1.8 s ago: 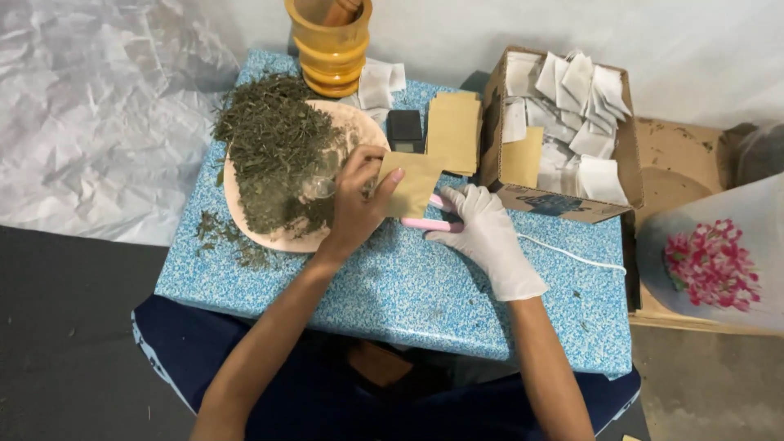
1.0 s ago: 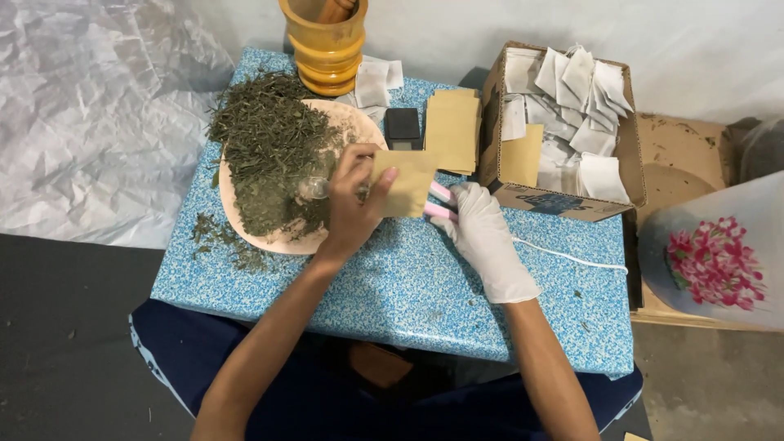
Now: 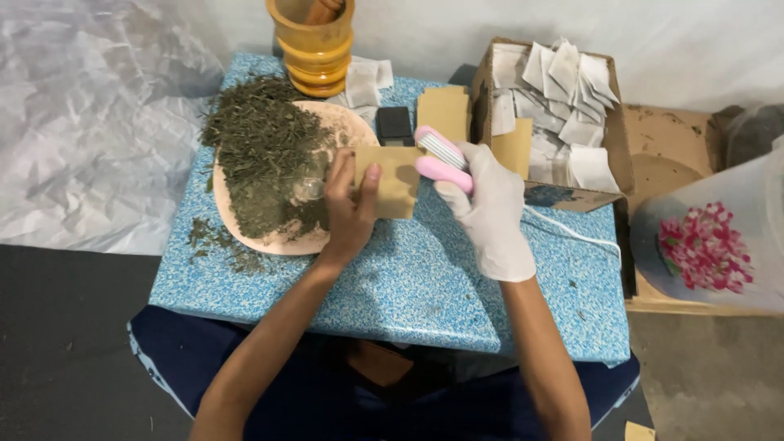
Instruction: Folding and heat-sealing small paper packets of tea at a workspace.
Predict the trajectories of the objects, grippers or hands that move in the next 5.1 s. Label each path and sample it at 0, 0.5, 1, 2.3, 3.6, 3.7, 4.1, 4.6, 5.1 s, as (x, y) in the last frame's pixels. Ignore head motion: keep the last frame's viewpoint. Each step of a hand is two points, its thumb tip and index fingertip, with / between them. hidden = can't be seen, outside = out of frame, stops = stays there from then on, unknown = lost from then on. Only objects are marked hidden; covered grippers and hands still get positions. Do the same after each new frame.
brown paper tea packet: (387, 181) (410, 191) (414, 202) (415, 209) hidden hidden hidden hidden hidden
pink corded heat sealer: (447, 164) (463, 170) (444, 186) (441, 191) (431, 201) stops
left hand: (378, 167)/(384, 173) (401, 178)/(393, 197) (412, 183)/(416, 195) (411, 187)/(417, 197) (421, 206)/(429, 185) (419, 206)/(427, 186) (423, 204)/(431, 187) (424, 207)/(431, 188) (429, 209)/(433, 188)
right hand: (430, 190)/(450, 148) (439, 191)/(469, 164) (423, 205)/(457, 184) (416, 202)/(451, 192) (409, 210)/(435, 201) (408, 211)/(436, 200) (418, 204)/(440, 199) (453, 190)/(451, 196) (441, 194)/(458, 201)

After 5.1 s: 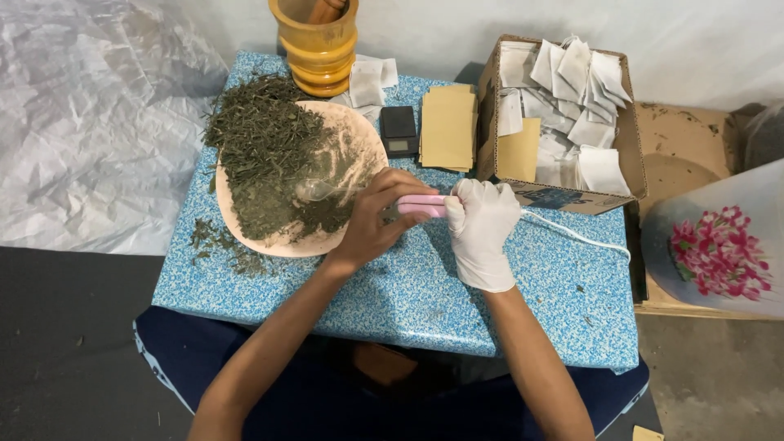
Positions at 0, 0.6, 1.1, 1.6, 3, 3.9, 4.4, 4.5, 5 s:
pink corded heat sealer: (439, 206) (444, 202) (442, 201) (436, 202) (449, 192) stops
left hand: (430, 214)/(434, 192) (418, 205)/(424, 188) (419, 205)/(425, 188) (419, 206)/(424, 187) (413, 189)/(413, 193) (409, 184)/(410, 188) (405, 182)/(406, 185) stops
right hand: (443, 198)/(461, 205) (473, 223)/(577, 152) (520, 196)/(563, 126) (421, 218)/(430, 193) (435, 203)/(458, 196) (437, 201)/(462, 195) stops

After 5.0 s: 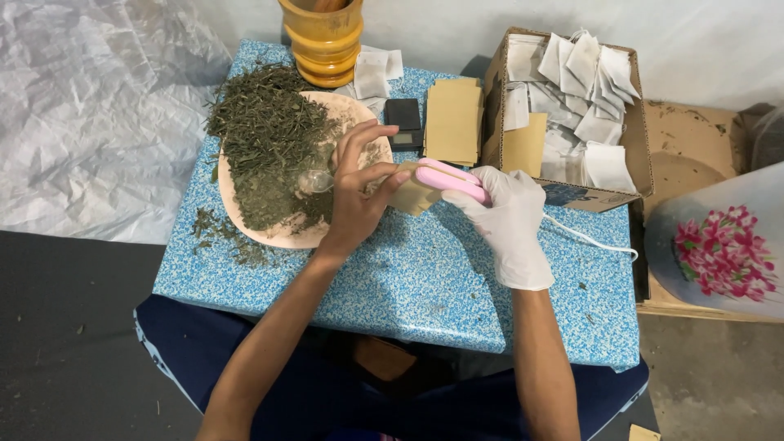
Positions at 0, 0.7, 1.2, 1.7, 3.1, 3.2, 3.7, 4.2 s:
brown paper tea packet: (415, 194) (412, 188) (409, 185) (406, 181) (389, 164) (396, 171) (413, 188) (421, 196)
pink corded heat sealer: (458, 181) (460, 180) (462, 179) (466, 179) (487, 173) (490, 172) (459, 182) (449, 188)
left hand: (408, 171)/(407, 176) (404, 167)/(402, 175) (403, 167)/(399, 175) (396, 162)/(393, 171) (369, 151)/(376, 161) (382, 157)/(386, 164) (405, 170)/(406, 176) (416, 183)/(415, 175)
right hand: (444, 192)/(468, 189) (447, 191)/(471, 190) (448, 190)/(473, 188) (452, 188)/(476, 186) (471, 186)/(497, 181) (475, 186)/(499, 177) (435, 200)/(466, 181) (428, 205)/(459, 186)

